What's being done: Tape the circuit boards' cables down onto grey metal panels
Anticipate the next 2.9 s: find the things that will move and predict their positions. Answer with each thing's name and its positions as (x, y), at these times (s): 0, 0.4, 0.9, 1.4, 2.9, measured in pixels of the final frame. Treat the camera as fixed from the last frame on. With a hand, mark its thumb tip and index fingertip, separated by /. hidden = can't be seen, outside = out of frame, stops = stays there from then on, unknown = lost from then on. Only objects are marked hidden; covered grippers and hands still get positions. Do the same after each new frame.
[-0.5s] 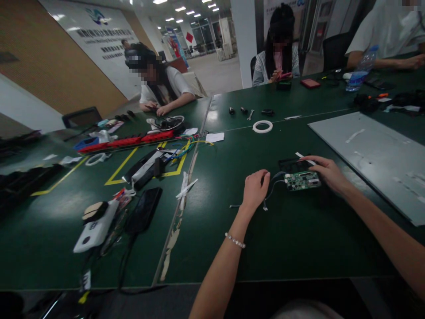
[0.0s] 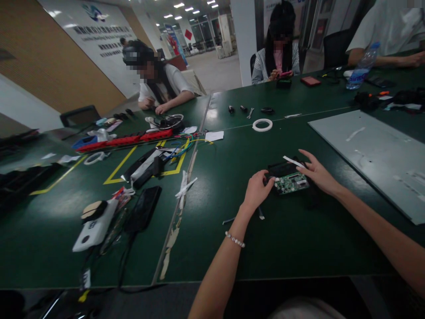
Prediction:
green circuit board in black frame with cables: (290, 181) (287, 189) (285, 189) stops
white tape strip: (293, 161) (284, 167) (279, 170) (279, 171) (282, 172)
right hand: (299, 169)/(300, 151) (293, 173)/(287, 162) (292, 173)/(292, 171) (291, 174)/(291, 173) unknown

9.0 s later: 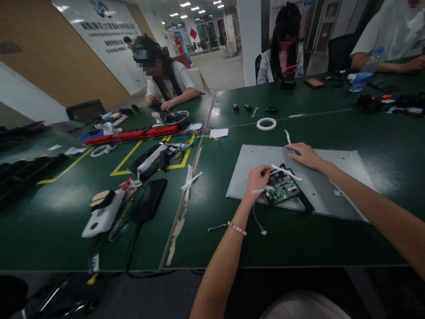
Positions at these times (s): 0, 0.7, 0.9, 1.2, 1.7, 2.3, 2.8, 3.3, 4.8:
green circuit board in black frame with cables: (283, 188) (278, 185) (275, 185) (275, 185) (275, 185) (275, 185) (275, 185) (281, 183) (281, 171)
grey metal panel: (302, 180) (302, 182) (304, 182) (302, 181) (290, 176) (284, 175) stops
white tape strip: (262, 190) (257, 187) (253, 185) (245, 180) (241, 179) (236, 181) (242, 205) (256, 205) (250, 215)
white tape strip: (288, 136) (338, 136) (369, 144) (364, 141) (346, 137) (331, 134) stops
left hand: (268, 172)/(273, 170) (265, 170)/(269, 167) (259, 169)/(262, 163) (247, 164)/(245, 158) (237, 162)/(223, 156) (234, 167)/(219, 161) (254, 189)/(240, 168) (266, 199)/(256, 166) (247, 194)/(249, 191)
right hand: (290, 155)/(286, 147) (328, 153)/(329, 148) (349, 158)/(353, 157) (344, 156)/(346, 154) (325, 155)/(330, 144) (316, 155)/(320, 143) stops

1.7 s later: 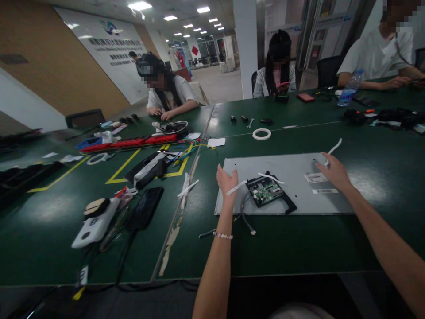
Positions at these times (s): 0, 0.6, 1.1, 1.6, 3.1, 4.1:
green circuit board in black frame with cables: (265, 191) (265, 191) (265, 191) (272, 190) (273, 179) (279, 176)
white tape strip: (236, 187) (232, 189) (237, 212) (252, 211) (246, 221) (268, 198)
white tape strip: (335, 147) (322, 144) stops
left hand: (234, 171)/(221, 164) (231, 175)/(216, 170) (250, 197)/(236, 177) (261, 207)/(251, 175) (243, 202)/(245, 199) (252, 185)/(254, 177)
right hand: (318, 164)/(322, 153) (309, 164)/(312, 152) stops

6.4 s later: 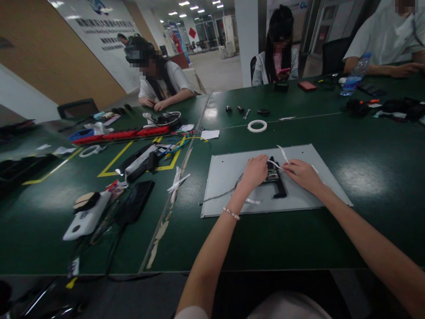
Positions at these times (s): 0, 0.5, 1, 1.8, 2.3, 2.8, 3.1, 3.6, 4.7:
white tape strip: (275, 164) (275, 160) (280, 158) (300, 167) (287, 171) (281, 177) (280, 179) (281, 184) (280, 184)
white tape strip: (283, 153) (287, 150) (291, 147) (295, 145) (286, 151) (285, 163) (288, 163) (289, 168) (295, 165)
left hand: (265, 166)/(270, 158) (266, 167)/(266, 154) (266, 167)/(265, 155) (260, 156)/(266, 153) (278, 173)/(279, 178) (277, 176)/(278, 186) (276, 181)/(274, 187) (276, 184)/(273, 188) (276, 187)/(268, 186)
right hand: (286, 170)/(282, 169) (288, 166)/(284, 164) (290, 164)/(285, 163) (296, 166)/(293, 164) (296, 170)/(285, 167) (288, 174)/(291, 176) (289, 176)/(292, 179) (289, 181)/(293, 183) (291, 182)/(298, 181)

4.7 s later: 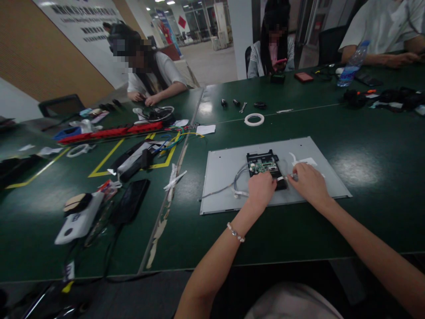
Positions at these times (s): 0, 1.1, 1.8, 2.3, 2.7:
white tape strip: (294, 159) (292, 158) (291, 159) (287, 159) (284, 161)

